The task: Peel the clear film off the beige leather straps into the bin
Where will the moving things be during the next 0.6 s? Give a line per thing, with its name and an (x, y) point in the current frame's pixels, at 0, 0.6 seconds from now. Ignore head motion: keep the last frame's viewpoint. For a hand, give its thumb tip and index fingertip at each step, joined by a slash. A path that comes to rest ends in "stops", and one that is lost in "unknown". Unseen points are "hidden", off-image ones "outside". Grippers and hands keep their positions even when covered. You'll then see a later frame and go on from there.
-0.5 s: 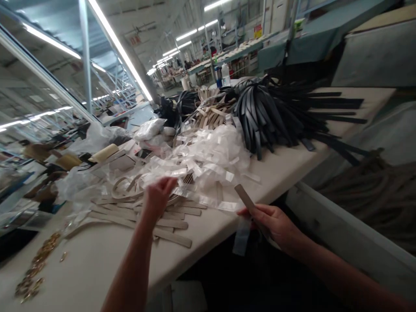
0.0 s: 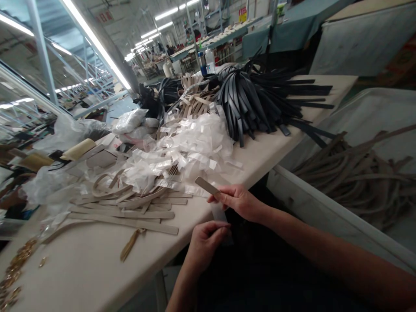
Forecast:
beige leather strap: (214, 192) (247, 231)
clear plastic sleeve: (221, 221) (207, 209)
left hand: (226, 228)/(230, 227) (202, 210)/(203, 211)
right hand: (213, 195)/(209, 203) (243, 230)/(250, 244)

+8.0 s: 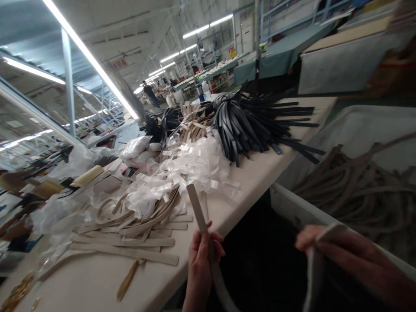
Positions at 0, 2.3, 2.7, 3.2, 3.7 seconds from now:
clear plastic sleeve: hidden (230, 189) (227, 197) (223, 214) (218, 221)
left hand: (206, 233)/(209, 224) (244, 260)/(248, 255) (239, 242)/(244, 235) (241, 229)/(247, 232) (239, 236)/(243, 240)

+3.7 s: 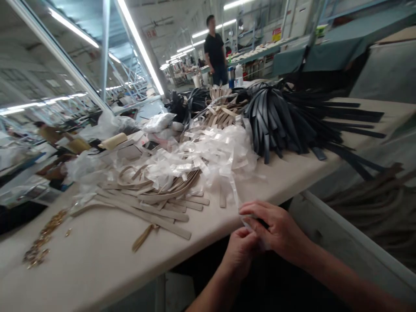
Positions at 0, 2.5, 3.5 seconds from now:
beige leather strap: hidden (237, 262) (318, 282)
clear plastic sleeve: (242, 212) (251, 211) (253, 212)
left hand: (263, 233)/(263, 236) (261, 231)/(263, 234) (272, 231)/(273, 234)
right hand: (247, 217)/(239, 218) (261, 253)/(254, 256) (331, 297)/outside

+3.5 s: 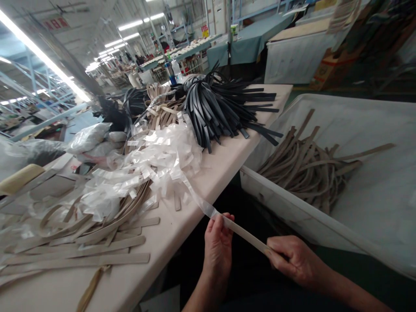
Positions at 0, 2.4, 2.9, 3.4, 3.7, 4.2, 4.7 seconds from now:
beige leather strap: (255, 242) (239, 191) (243, 195) (248, 199) (240, 218) (268, 237) (283, 238)
clear plastic sleeve: (203, 204) (213, 167) (219, 165) (227, 163) (216, 182) (223, 204) (244, 198)
pile of clear plastic sleeves: (153, 160) (160, 157) (146, 146) (139, 153) stops
left hand: (219, 215)/(222, 217) (194, 176)/(198, 157) (126, 150)/(124, 147) (104, 152)/(105, 160) (214, 200)/(215, 192) (200, 187)/(207, 193) (259, 209)/(260, 213)
right hand: (264, 249)/(282, 264) (239, 194)/(234, 202) unknown

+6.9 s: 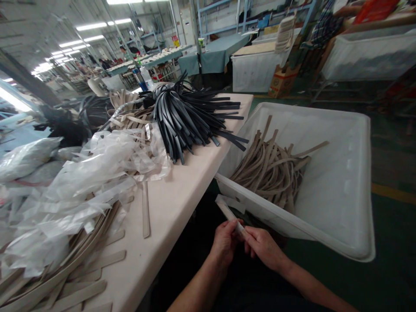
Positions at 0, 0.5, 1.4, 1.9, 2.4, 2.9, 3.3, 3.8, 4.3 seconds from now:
beige leather strap: (238, 225) (233, 222) (240, 225) (250, 234) (239, 220) (235, 221) (238, 227) (235, 225) (235, 225)
clear plastic sleeve: (228, 211) (220, 207) (226, 209) (238, 223) (230, 207) (228, 209) (224, 213) (224, 213) (233, 223)
left hand: (235, 216)/(237, 219) (233, 215)/(235, 218) (231, 211)/(233, 213) (230, 211)/(232, 212) (245, 224)/(249, 226) (239, 219)/(242, 223) (237, 218)/(240, 221) (234, 217)/(237, 220) (227, 215)/(230, 215)
right hand: (239, 232)/(244, 246) (237, 228)/(240, 241) (245, 233)/(249, 244) (266, 251)/(275, 268) (246, 233)/(249, 247) (246, 239)/(249, 252) (242, 238)/(245, 247) (237, 231)/(240, 243) (236, 229)/(237, 240)

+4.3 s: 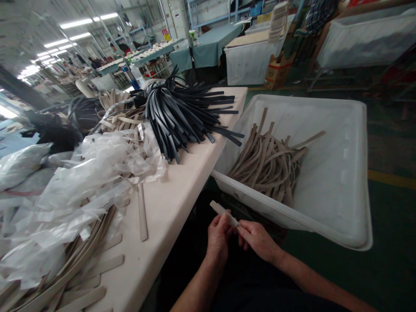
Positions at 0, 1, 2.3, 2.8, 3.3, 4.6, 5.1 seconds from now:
beige leather strap: (233, 221) (221, 201) (239, 180) outside hidden hidden hidden
clear plastic sleeve: (231, 219) (230, 213) (257, 230) (325, 80) hidden hidden hidden
clear plastic sleeve: hidden hidden hidden hidden hidden (128, 206) (107, 248)
left hand: (224, 212)/(228, 212) (227, 209)/(226, 205) (240, 226)/(241, 218) unknown
right hand: (234, 226)/(236, 236) (207, 193)/(204, 200) (220, 119)/(223, 135) unknown

